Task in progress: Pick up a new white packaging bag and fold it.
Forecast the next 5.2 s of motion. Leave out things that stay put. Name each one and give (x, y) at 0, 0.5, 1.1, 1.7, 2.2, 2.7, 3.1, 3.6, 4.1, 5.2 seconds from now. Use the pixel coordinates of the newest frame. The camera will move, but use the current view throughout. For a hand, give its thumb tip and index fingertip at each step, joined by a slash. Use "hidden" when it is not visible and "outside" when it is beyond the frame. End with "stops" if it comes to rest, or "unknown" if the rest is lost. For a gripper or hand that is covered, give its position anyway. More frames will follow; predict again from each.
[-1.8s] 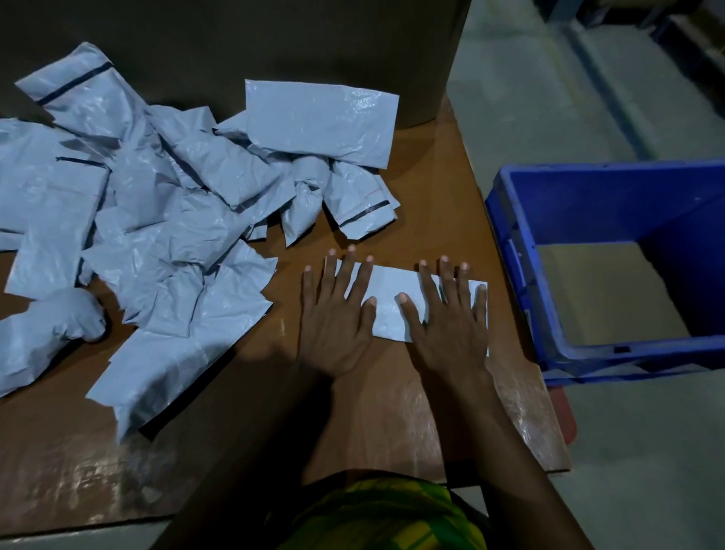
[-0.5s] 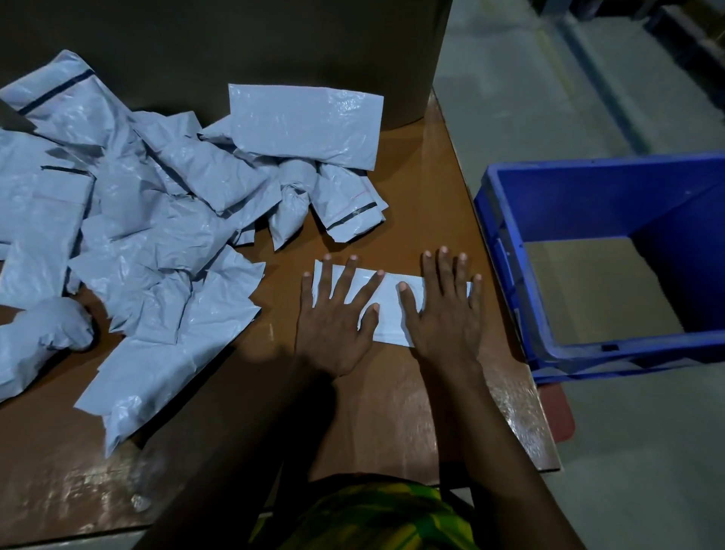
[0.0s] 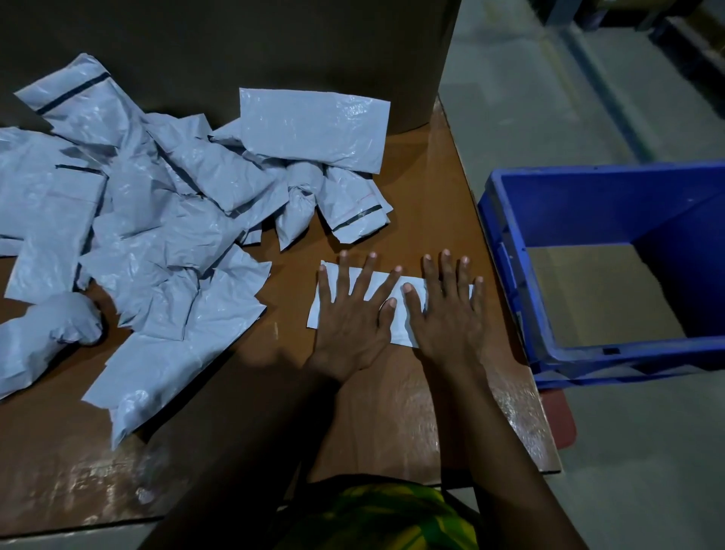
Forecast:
left hand: (391, 299)/(392, 264) (363, 301)/(351, 273) (320, 309)/(323, 295) (343, 291)/(336, 278) (399, 316)/(398, 280) (400, 315)/(398, 278) (405, 347)/(415, 313) (390, 357)/(414, 330) (414, 348)/(429, 313) (411, 308)/(411, 268)
right hand: (413, 288)/(437, 257) (425, 325)/(440, 305) (469, 317)/(463, 310) (429, 292)/(430, 275) (418, 310)/(427, 275) (453, 306)/(455, 292) (453, 321)/(455, 300) (448, 325)/(447, 312) (450, 327)/(448, 321) (441, 301)/(453, 271)

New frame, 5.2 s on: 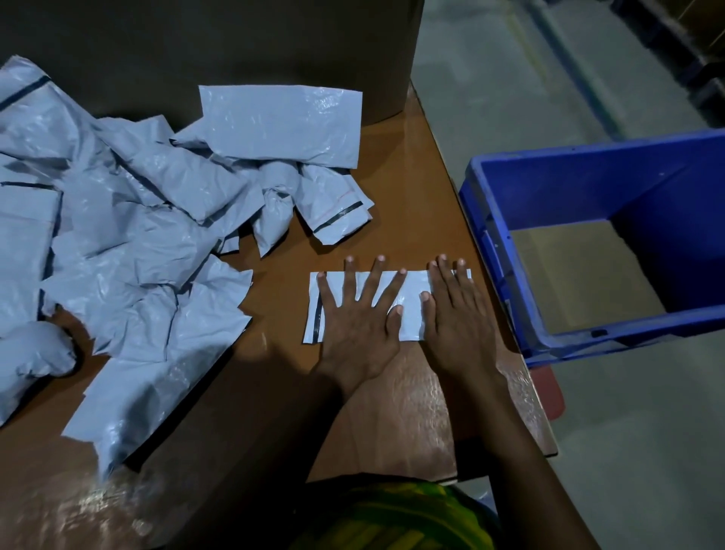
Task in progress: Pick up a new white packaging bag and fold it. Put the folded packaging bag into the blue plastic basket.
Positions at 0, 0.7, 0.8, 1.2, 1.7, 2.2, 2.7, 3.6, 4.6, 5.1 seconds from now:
white packaging bag with black stripe: (390, 306) (386, 308) (387, 310) (391, 307) (393, 307) (393, 307) (394, 315) (559, 246) (530, 270) (531, 281)
left hand: (400, 305)/(397, 265) (339, 297)/(335, 267) (338, 297)/(337, 266) (340, 300)/(335, 268) (383, 311)/(376, 271) (381, 306)/(376, 270) (374, 359)/(353, 314) (484, 168)/(495, 154) (505, 227)/(498, 224) (504, 244)/(501, 246)
right hand: (430, 296)/(440, 264) (373, 299)/(400, 264) (361, 286)/(381, 252) (355, 286)/(368, 252) (394, 303)/(410, 266) (395, 302)/(409, 260) (430, 339)/(427, 338) (610, 293)/(613, 274) (534, 284)/(542, 277) (531, 270)/(528, 293)

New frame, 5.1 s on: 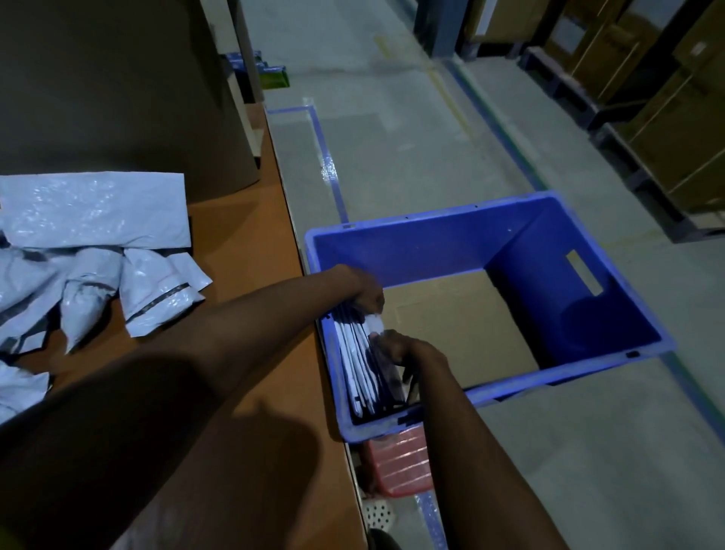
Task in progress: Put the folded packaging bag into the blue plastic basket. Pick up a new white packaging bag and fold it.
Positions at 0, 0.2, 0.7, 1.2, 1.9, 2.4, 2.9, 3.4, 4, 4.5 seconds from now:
white packaging bag with black stripe: (156, 293) (156, 293) (156, 293) (156, 293) (151, 281) (166, 326) (188, 416) (186, 402) (201, 396) (199, 396)
left hand: (367, 308)/(371, 306) (361, 316)/(350, 316) (374, 283)/(388, 275) (169, 311)/(190, 298) (129, 330)/(139, 307) (66, 333)/(48, 295) (122, 393)/(141, 369) (149, 411)/(159, 360) (180, 397)/(188, 354) (177, 411)/(182, 362)
right hand: (379, 339)/(384, 360) (380, 357)/(385, 377) (395, 315)/(400, 308) (249, 329)/(241, 313) (193, 319)/(162, 286) (205, 346)/(204, 325) (217, 403)/(259, 383) (200, 409)/(222, 367) (206, 396)/(222, 354) (208, 398)/(222, 355)

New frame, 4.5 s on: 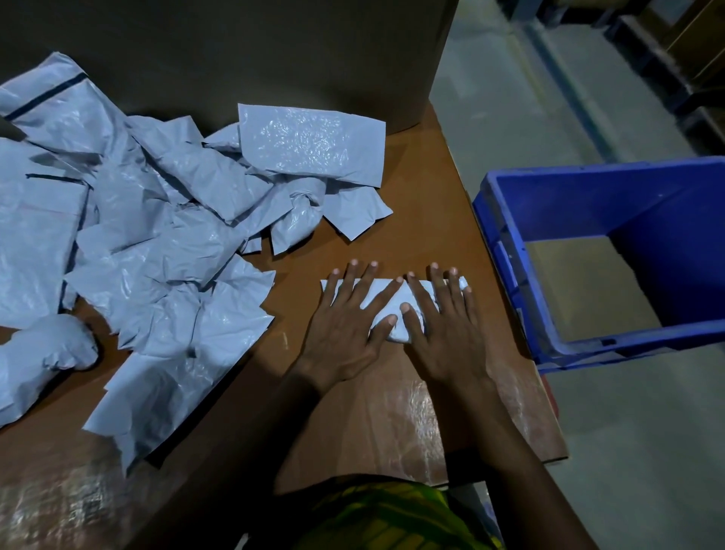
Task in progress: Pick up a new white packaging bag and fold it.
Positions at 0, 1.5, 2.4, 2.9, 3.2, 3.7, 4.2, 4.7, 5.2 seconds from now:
left hand: (390, 315)/(389, 275) (349, 313)/(337, 276) (381, 307)/(372, 265) (375, 308)/(370, 270) (341, 301)/(325, 267) (325, 284)/(325, 255) (393, 304)/(376, 263) (392, 306)/(377, 267) (401, 343)/(407, 322)
right hand: (412, 309)/(420, 274) (412, 301)/(414, 269) (397, 304)/(404, 268) (401, 308)/(410, 271) (365, 302)/(373, 266) (362, 299)/(367, 266) (408, 298)/(419, 266) (412, 302)/(428, 269) (445, 338)/(444, 323)

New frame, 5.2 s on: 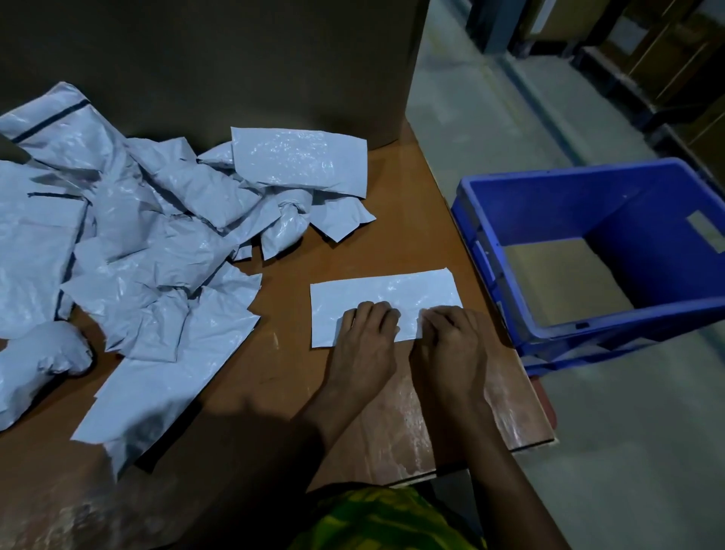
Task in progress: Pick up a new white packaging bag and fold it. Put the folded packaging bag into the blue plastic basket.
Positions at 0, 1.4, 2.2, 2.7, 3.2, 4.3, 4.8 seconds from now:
white packaging bag with black stripe: (385, 307) (383, 306) (379, 314) (379, 315) (551, 223) (539, 281) (535, 284)
left hand: (387, 338)/(393, 318) (373, 312)/(363, 275) (362, 354)/(362, 337) (374, 353)/(365, 325) (452, 210)/(465, 193) (495, 253)/(503, 252) unknown
right hand: (429, 331)/(428, 317) (385, 306)/(394, 272) (432, 350)/(419, 333) (463, 345)/(444, 323) (610, 243)/(596, 239) (537, 294)/(546, 294) unknown

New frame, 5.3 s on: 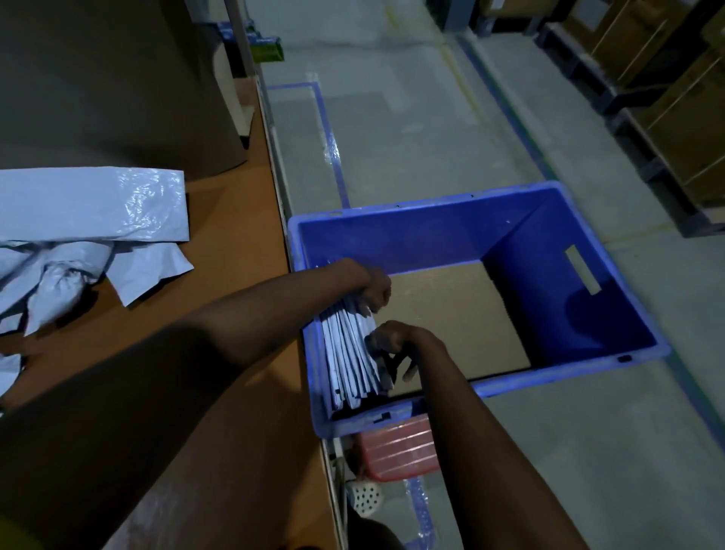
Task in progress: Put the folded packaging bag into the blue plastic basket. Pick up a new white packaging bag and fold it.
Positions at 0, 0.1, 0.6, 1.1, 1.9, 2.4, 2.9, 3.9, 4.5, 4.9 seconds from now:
crumpled white packaging bag: (65, 281) (65, 281) (65, 281) (65, 281) (55, 276) (67, 321) (154, 385) (142, 382) (186, 358) (177, 379)
left hand: (371, 308)/(370, 306) (386, 295)/(392, 289) (259, 298)/(274, 283) (3, 367)/(20, 346) (74, 316)/(38, 284) outside (21, 438)/(46, 414) (52, 431)/(77, 366) (143, 357)/(162, 303) (123, 393)/(147, 334)
right hand: (379, 348)/(382, 358) (389, 339)/(390, 350) (363, 315)/(349, 298) (83, 348)/(78, 327) (89, 318)/(74, 307) (76, 354)/(109, 301) (182, 385)/(232, 351) (153, 402)/(156, 364) (161, 354)/(201, 314) (170, 382)/(194, 339)

